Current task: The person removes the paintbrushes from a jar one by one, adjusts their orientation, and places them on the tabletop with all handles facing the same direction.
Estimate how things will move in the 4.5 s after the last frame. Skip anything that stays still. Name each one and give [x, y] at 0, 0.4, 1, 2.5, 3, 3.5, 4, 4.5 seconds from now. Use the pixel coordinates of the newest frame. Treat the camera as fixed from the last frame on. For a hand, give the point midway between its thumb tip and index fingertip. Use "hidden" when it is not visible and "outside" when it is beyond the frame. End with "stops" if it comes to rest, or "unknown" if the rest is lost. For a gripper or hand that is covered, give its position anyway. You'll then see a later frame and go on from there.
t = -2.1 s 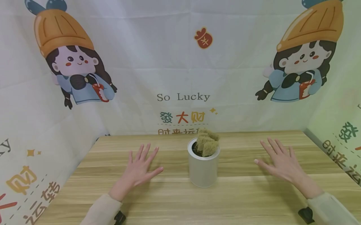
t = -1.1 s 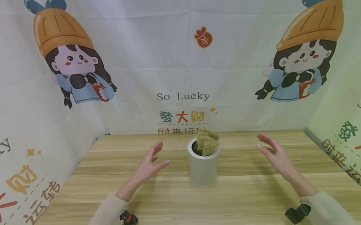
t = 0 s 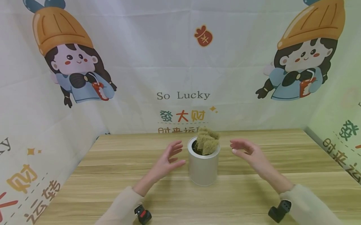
yellow-handled paintbrush: hidden hidden hidden [211, 145] [213, 142] [216, 138] [218, 133] [222, 124]
right hand: [224, 143] [215, 143] [211, 141] [210, 139] [214, 133] [219, 125] [223, 117] [229, 105]

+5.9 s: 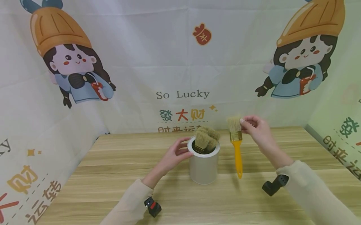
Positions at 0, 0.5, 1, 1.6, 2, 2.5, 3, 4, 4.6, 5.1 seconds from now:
yellow-handled paintbrush: [237, 144] [236, 154] [236, 162] [235, 167] [234, 167] stops
right hand: [233, 121] [230, 129] [229, 137] [227, 141] [227, 143] [227, 145] [227, 146] [230, 148] [227, 150] [223, 151]

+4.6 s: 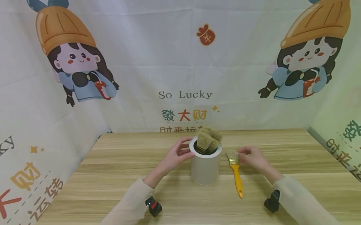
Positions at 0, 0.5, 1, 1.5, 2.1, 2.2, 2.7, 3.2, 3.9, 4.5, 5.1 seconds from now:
right hand: [229, 151] [225, 152] [223, 149] [222, 143] [217, 137] [215, 137] [211, 136] [211, 135] [212, 133] [217, 126] [220, 121]

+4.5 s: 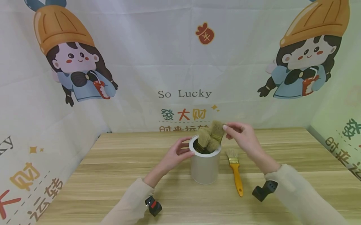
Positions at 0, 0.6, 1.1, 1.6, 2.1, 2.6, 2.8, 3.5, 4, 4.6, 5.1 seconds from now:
yellow-handled paintbrush: [217, 133] [219, 130] [222, 127] [225, 124] [230, 120] [237, 116] [239, 115] [248, 119] [250, 132] [252, 151] [253, 160]
right hand: [216, 126] [219, 120] [223, 115] [229, 110] [238, 104] [248, 100] [250, 98] [255, 103] [249, 112] [244, 127] [243, 136]

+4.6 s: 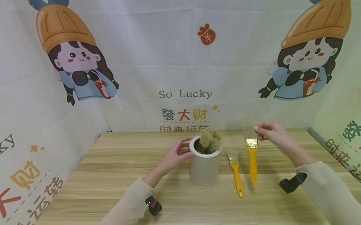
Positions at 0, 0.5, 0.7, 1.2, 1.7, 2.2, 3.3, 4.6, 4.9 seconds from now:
yellow-handled paintbrush: [252, 152] [253, 160] [253, 163] [252, 167] [250, 169] [251, 170] [253, 176] stops
right hand: [245, 128] [244, 136] [243, 140] [241, 145] [239, 146] [241, 149] [240, 143] [220, 147] [216, 145]

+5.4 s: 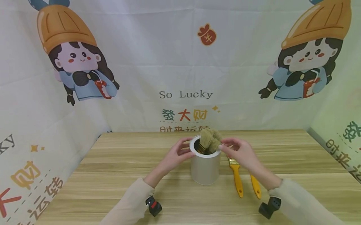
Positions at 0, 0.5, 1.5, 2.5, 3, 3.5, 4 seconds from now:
yellow-handled paintbrush: [214, 147] [214, 146] [214, 145] [217, 142] [220, 138] [228, 132] [238, 125]
right hand: [212, 142] [209, 145] [210, 144] [215, 132] [222, 126] [233, 117] [244, 112]

